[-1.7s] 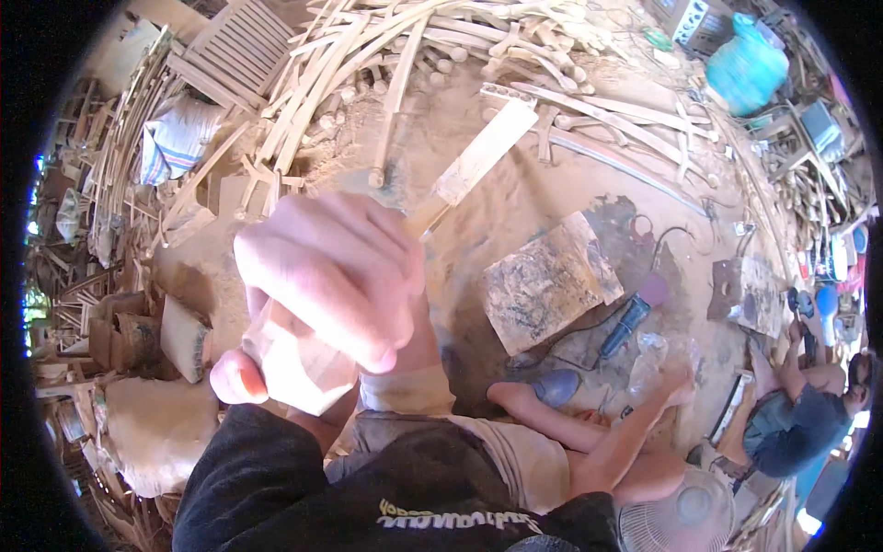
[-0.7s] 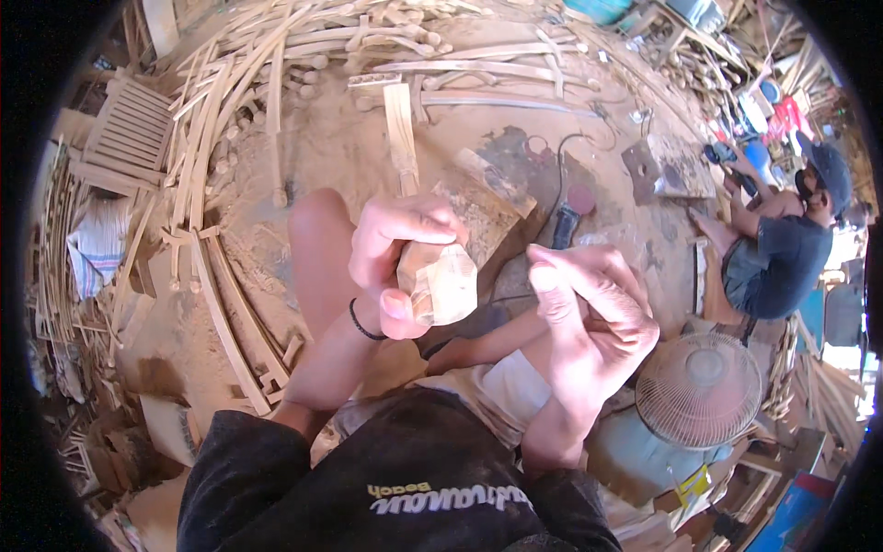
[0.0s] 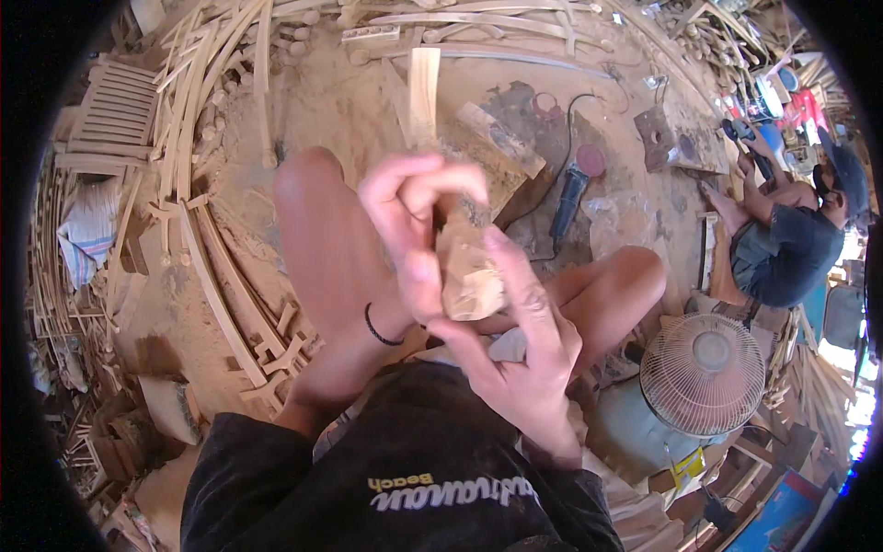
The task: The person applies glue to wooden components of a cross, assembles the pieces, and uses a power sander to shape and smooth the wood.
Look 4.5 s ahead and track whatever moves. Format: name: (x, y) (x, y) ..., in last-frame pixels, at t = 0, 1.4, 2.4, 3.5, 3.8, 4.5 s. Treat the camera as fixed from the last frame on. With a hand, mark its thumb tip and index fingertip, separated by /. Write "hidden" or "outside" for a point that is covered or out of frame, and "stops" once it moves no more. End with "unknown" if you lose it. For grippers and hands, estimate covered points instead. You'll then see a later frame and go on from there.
wooden cross-shaped sword with faceted pommel: (462, 228) (434, 160) (397, 139) (399, 139) (416, 146) (308, 136)
left hand: (428, 265)/(410, 150) (441, 67)/(413, 95) (405, 64)/(375, 85) (415, 69)/(381, 89) (433, 70)/(402, 88) (307, 67)/(342, 53)
right hand: (442, 324)/(493, 234) (424, 287)/(466, 202) (401, 250)/(435, 192) (416, 241)/(440, 162) (419, 252)/(442, 165) (585, 300)/(600, 307)

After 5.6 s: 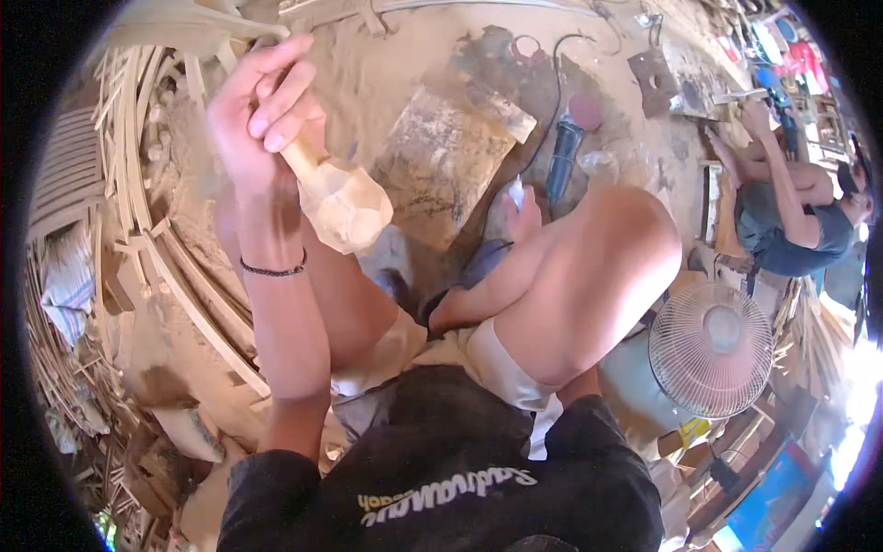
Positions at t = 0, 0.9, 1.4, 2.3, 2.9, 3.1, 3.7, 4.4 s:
wooden cross-shaped sword with faceted pommel: (301, 160) (327, 175) (331, 194) (335, 199) (341, 190) (340, 187) (348, 164) (338, 154)
small white glue bottle: (516, 195) (473, 322) (231, 368) (258, 359) (303, 357) (317, 356) (397, 337) (417, 326)
left hand: (277, 58)/(263, 88) (310, 42)/(276, 91) (324, 60)/(282, 75) (331, 64)/(277, 53) (330, 48)/(299, 78) (327, 43)/(294, 85) (325, 42)/(287, 92) (319, 34)/(280, 88)
right hand: (528, 259)/(538, 247) (636, 232)/(654, 190) (443, 259)/(470, 220) (448, 262)/(472, 228) (451, 272)/(479, 237) (452, 279)/(480, 241) (463, 291)/(490, 254) (478, 282)/(494, 248)

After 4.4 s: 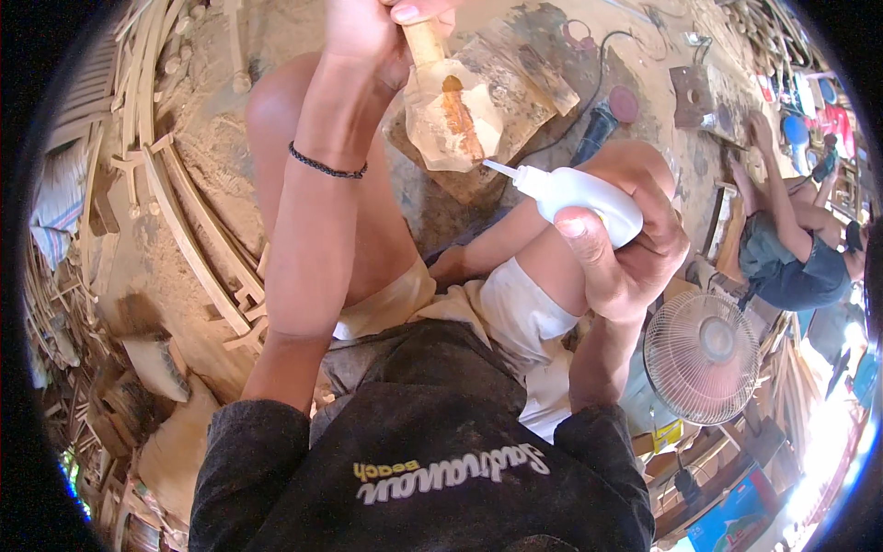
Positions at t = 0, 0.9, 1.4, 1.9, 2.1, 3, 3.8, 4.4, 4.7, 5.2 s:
wooden cross-shaped sword with faceted pommel: (428, 50) (393, 9) (396, 53) outside outside (161, 59) (235, 29) (209, 59) (201, 62) (212, 83)
small white glue bottle: (585, 203) (687, 165) (552, 157) (557, 163) (532, 159) stops
left hand: outside outside outside (338, 21)/(363, 19) (238, 47)/(288, 28) (106, 121)/(135, 79) (155, 143)/(162, 85) (147, 201)/(135, 136) (167, 192)/(156, 122) (161, 210)/(144, 149)
right hand: (554, 215)/(576, 184) (599, 160)/(604, 145) (543, 160)/(554, 154) (544, 160)/(543, 157) (600, 166)/(596, 165) (629, 177)/(630, 179) outside (293, 92)/outside (338, 117)/outside (439, 51)/outside

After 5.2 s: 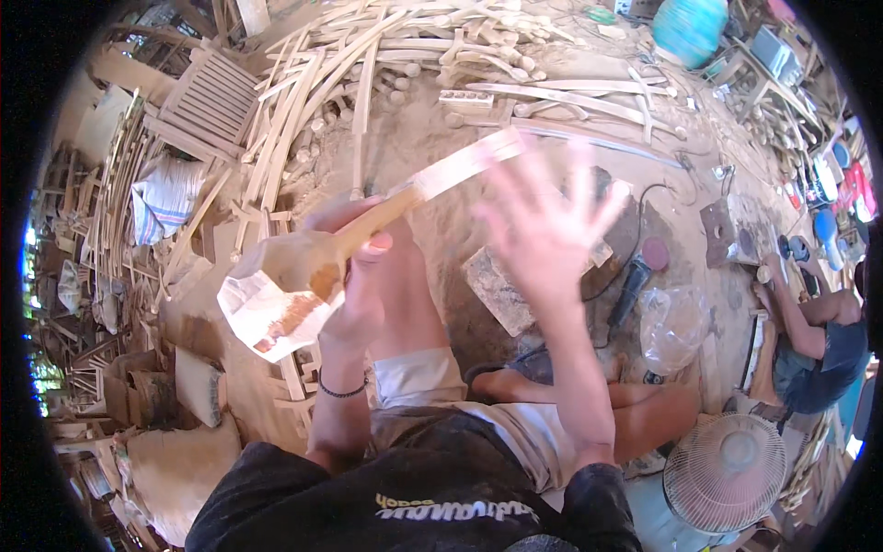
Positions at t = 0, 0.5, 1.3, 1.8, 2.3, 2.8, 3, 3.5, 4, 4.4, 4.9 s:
wooden cross-shaped sword with faceted pommel: (406, 200) (387, 205) (422, 230) (414, 232) (411, 233) (409, 230) (410, 227) (408, 228) (375, 186) (340, 132) (324, 130)
small white glue bottle: (570, 300) (569, 300) (513, 270) (481, 252) (480, 249) (489, 250) (491, 252) (492, 259) (546, 270) (541, 276) (541, 276)
left hand: (372, 235)/(364, 209) (340, 225)/(344, 220) (396, 281)/(384, 247) (408, 289)/(385, 252) (408, 290)/(381, 253) (408, 286)/(376, 254) (408, 285)/(374, 252) (402, 288)/(375, 243) (305, 214)/(298, 221) (231, 135)/(240, 149) (254, 134)/(257, 136)
right hand: (496, 212)/(508, 164) (578, 314)/(588, 305) (499, 279)/(516, 263) (464, 255)/(480, 243) (464, 248)/(480, 236) (474, 249)/(486, 236) (476, 250)/(489, 238) (480, 256)/(492, 250) (544, 277)/(555, 269) (656, 311)/(656, 311) (667, 322)/(670, 324)

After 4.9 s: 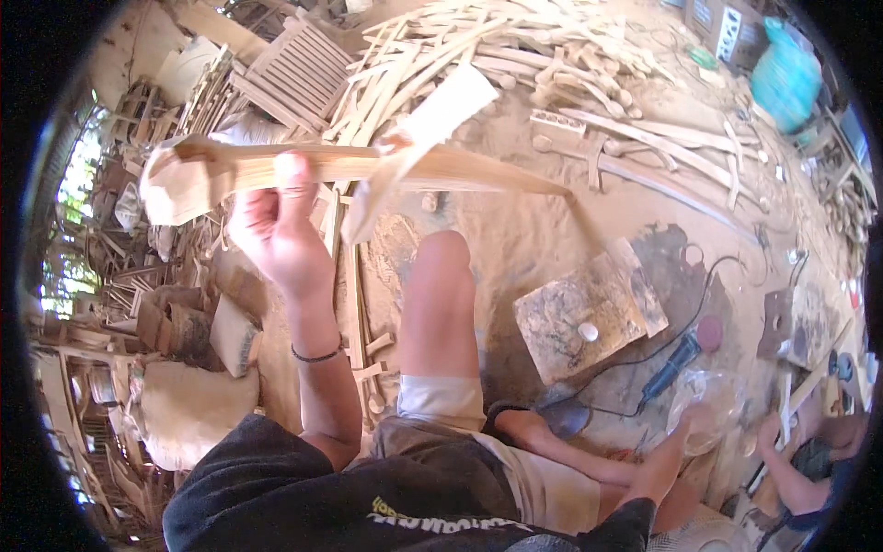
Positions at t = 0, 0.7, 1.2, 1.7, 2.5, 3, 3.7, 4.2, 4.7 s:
wooden cross-shaped sword with faceted pommel: (375, 163) (445, 202) (421, 226) (394, 195) (395, 182) (432, 205) (389, 171) (401, 178) (449, 218)
left hand: (299, 159)/(303, 159) (413, 226)/(408, 207) (397, 245)/(398, 226) (352, 218)/(353, 198) (369, 202)/(369, 186) (410, 225)/(404, 210) (341, 181)/(346, 136) (351, 224)/(365, 196) (430, 286)/(446, 240)
right hand: (704, 401)/(706, 403) (672, 261)/(680, 249) (523, 249)/(543, 199) (494, 292)/(499, 286) (448, 201)/(461, 146) (450, 261)/(485, 167) (485, 307)/(490, 305) (489, 318)/(493, 317) (543, 293)/(544, 284)

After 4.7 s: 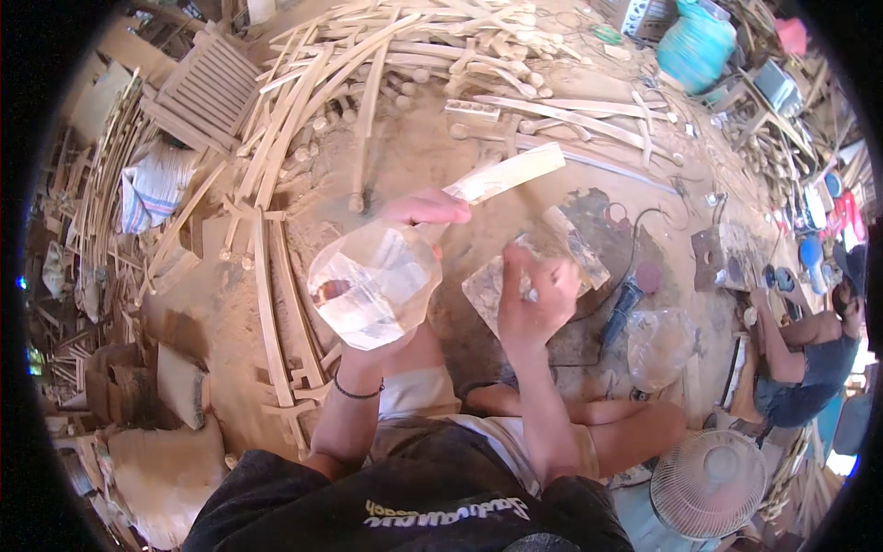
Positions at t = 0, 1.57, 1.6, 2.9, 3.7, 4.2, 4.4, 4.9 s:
wooden cross-shaped sword with faceted pommel: (453, 193) (479, 231) (471, 233) (449, 243) (498, 304) (530, 335) (533, 358) (502, 329)
small white glue bottle: (531, 293) (545, 285) (546, 281) (514, 279) (534, 293) (546, 301) (546, 301) hidden
left hand: (441, 259)/(452, 214) (453, 291)/(443, 249) (448, 295)/(440, 253) (430, 330)/(437, 277) (489, 403)/(512, 381) (505, 401)/(526, 377) (458, 230)/(460, 229) (544, 199)/(575, 205)
right hand: (507, 262)/(509, 253) (538, 289)/(546, 286) (537, 287)/(545, 284) (491, 281)/(509, 270) (547, 295)/(556, 285) (527, 378)/(514, 373) (527, 413)/(519, 402) (504, 360)/(494, 339)

